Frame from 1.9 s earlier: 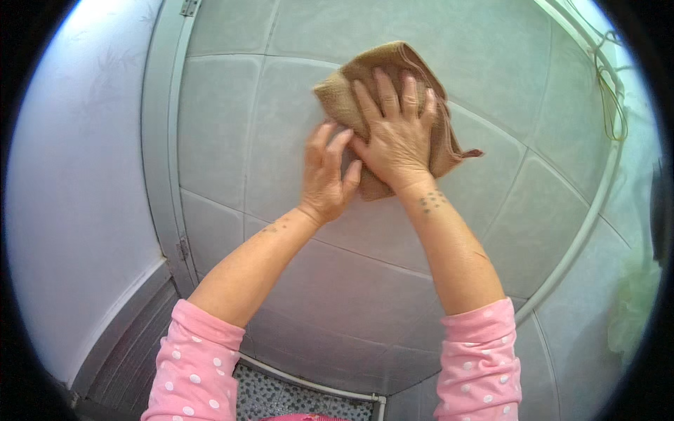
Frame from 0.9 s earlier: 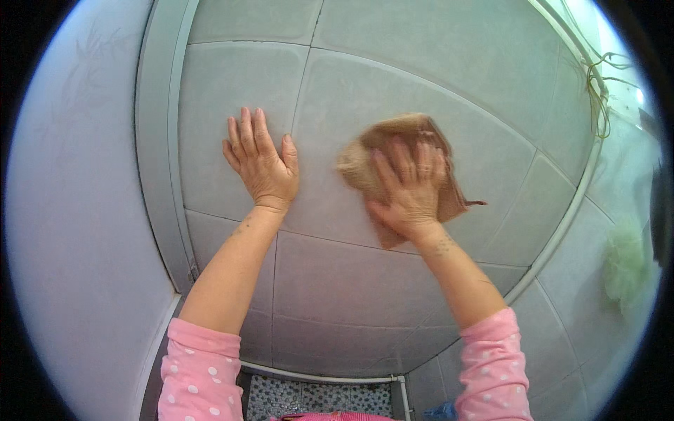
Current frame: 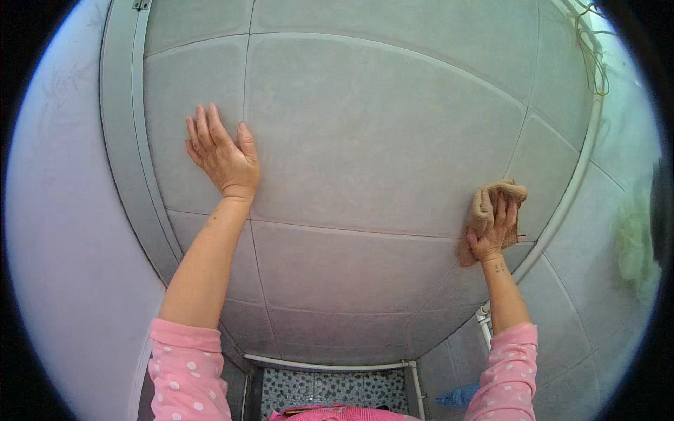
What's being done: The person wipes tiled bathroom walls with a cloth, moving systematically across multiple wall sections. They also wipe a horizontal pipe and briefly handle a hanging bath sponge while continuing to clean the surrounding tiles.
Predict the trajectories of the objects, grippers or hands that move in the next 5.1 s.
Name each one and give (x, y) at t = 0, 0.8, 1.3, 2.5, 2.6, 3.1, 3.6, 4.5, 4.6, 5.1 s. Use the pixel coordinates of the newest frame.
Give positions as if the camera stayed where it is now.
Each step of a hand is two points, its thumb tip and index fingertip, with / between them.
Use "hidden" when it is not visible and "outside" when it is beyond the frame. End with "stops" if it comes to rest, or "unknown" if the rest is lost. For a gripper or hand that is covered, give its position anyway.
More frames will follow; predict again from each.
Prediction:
brown cleaning cloth: (493, 218) (339, 208) (494, 95) (436, 98) (417, 100) (381, 105) (510, 128) (518, 82) (524, 85) (356, 173)
right hand: (461, 228)/(477, 201) (334, 241)/(308, 213) (465, 87)/(486, 59) (401, 95)/(423, 56) (375, 103)/(392, 59) (347, 127)/(350, 75) (487, 111)/(517, 92) (496, 62)/(523, 46) (505, 66)/(538, 56) (352, 216)/(320, 188)

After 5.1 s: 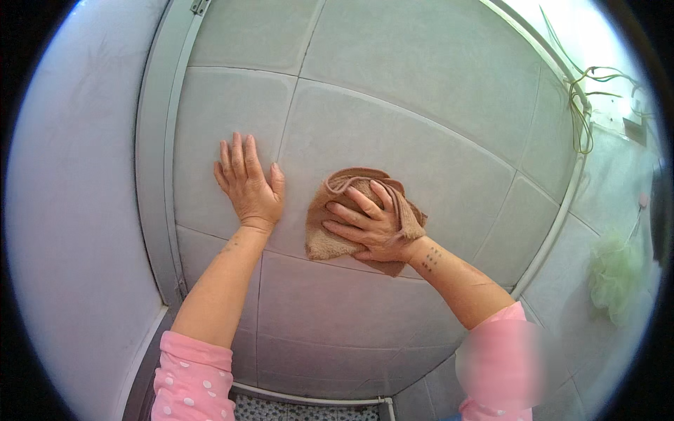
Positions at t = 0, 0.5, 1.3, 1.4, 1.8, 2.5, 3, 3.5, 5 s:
brown cleaning cloth: (362, 219) (492, 131) (495, 171) (509, 156) (478, 244) (531, 203) (464, 245) (443, 123) (353, 266)
left hand: (273, 167)/(250, 136) (273, 168)/(251, 137) (265, 164)/(244, 134) (270, 165)/(249, 135) (268, 164)/(248, 136) (264, 168)/(243, 139) (266, 168)/(245, 139) (269, 167)/(249, 138) (303, 208)/(281, 180)
right hand: (354, 256)/(330, 228) (468, 119)/(489, 96) (474, 162)/(498, 137) (492, 140)/(517, 123) (458, 236)/(493, 222) (523, 190)/(545, 185) (438, 254)/(451, 225) (407, 111)/(429, 80) (345, 294)/(327, 272)

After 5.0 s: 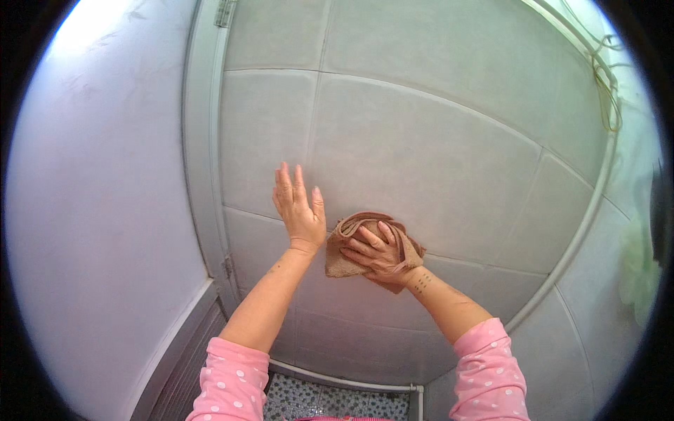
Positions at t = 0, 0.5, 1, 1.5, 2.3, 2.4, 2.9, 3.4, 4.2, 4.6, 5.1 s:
brown cleaning cloth: (372, 248) (497, 257) (409, 231) (418, 194) (395, 106) (368, 104) (531, 155) (429, 192) (366, 267) (414, 330) (442, 383)
gray door with frosted panel: (111, 232) (111, 232) (111, 232) (111, 232) (111, 232) (111, 232) (111, 232) (111, 232) (111, 232) (111, 232) (109, 320)
left hand: (317, 190)/(296, 166) (316, 198)/(285, 180) (322, 198)/(291, 178) (313, 203)/(289, 181) (325, 206)/(294, 183) (326, 206)/(296, 183) (318, 205)/(296, 181) (227, 308)/(227, 300) unknown
right hand: (364, 276)/(344, 253) (469, 268)/(480, 240) (382, 256)/(375, 222) (393, 219)/(393, 180) (356, 117)/(360, 75) (335, 124)/(329, 83) (513, 139)/(535, 118) (404, 203)/(405, 170) (364, 269)/(353, 257) (412, 338)/(405, 323) (439, 385)/(440, 369)

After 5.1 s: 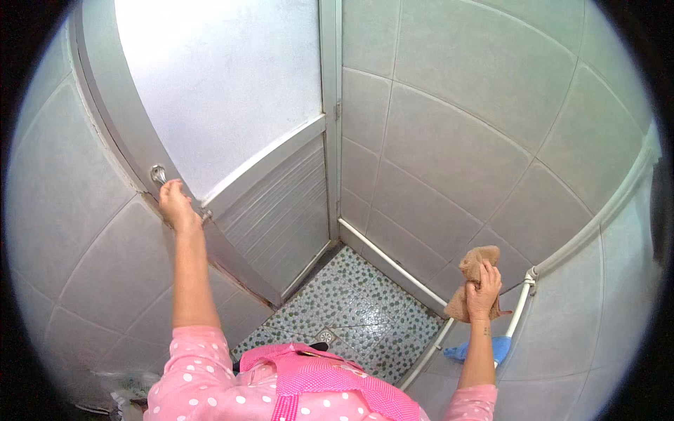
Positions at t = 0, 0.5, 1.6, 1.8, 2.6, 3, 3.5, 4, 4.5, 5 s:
brown cleaning cloth: (476, 282) (454, 299) outside hidden (637, 231) (648, 234) hidden (642, 223) (630, 226) (574, 315)
gray door with frosted panel: (237, 116) (253, 124) (420, 98) (476, 96) stops
left hand: (176, 184)/(179, 180) (332, 326)/(348, 323) (484, 264)/(491, 255) (518, 263)/(528, 255) (521, 166)/(524, 159) unknown
right hand: (473, 284)/(481, 265) (452, 301)/(467, 283) outside unknown

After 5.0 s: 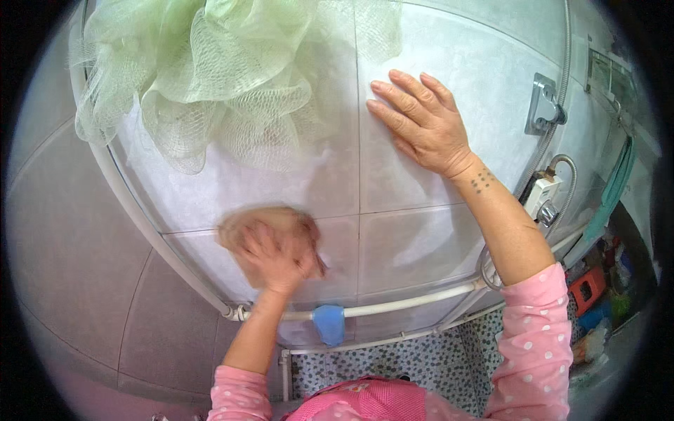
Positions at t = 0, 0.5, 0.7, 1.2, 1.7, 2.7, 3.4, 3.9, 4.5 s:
brown cleaning cloth: (271, 242) (383, 94) (425, 97) (452, 63) (462, 79) outside (430, 179) (508, 39) (447, 131)
left hand: (309, 249)/(291, 224) (414, 111)/(416, 55) (381, 84)/(386, 46) (277, 166)/(284, 136) (308, 190)/(311, 158) (318, 191)/(323, 159) (315, 186)/(320, 154) (312, 186)/(320, 154) (444, 182)/(476, 165)
right hand: (392, 125)/(370, 103) (458, 131)/(475, 101) (387, 120)/(439, 83) (435, 62)/(464, 39) (441, 78)/(459, 37) unknown

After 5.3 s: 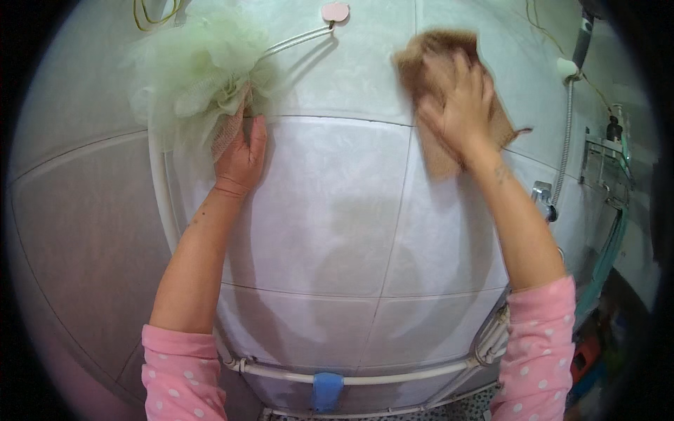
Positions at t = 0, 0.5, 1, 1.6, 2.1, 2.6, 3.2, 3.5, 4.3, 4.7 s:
brown cleaning cloth: (453, 100) (320, 259) (472, 151) (417, 339) (491, 232) (414, 334) (365, 294) (417, 309) (238, 247) (419, 307)
light green mesh bath sponge: (200, 79) (206, 84) (209, 96) (293, 154) (309, 165) stops
left hand: (262, 120)/(248, 88) (251, 121)/(242, 94) (267, 138)/(253, 103) (307, 223)/(297, 196) (302, 238)/(300, 209) (309, 241)/(306, 208) (305, 264)/(304, 235) (212, 241)/(186, 225) (185, 222)/(182, 234) (188, 220)/(185, 231)
right hand: (421, 106)/(425, 66) (308, 288)/(286, 262) (441, 161)/(452, 120) (397, 355)/(398, 337) (465, 237)/(488, 208) (401, 349)/(400, 331) (358, 316)/(343, 291) (406, 333)/(401, 315) (233, 280)/(209, 250) (408, 327)/(398, 311)

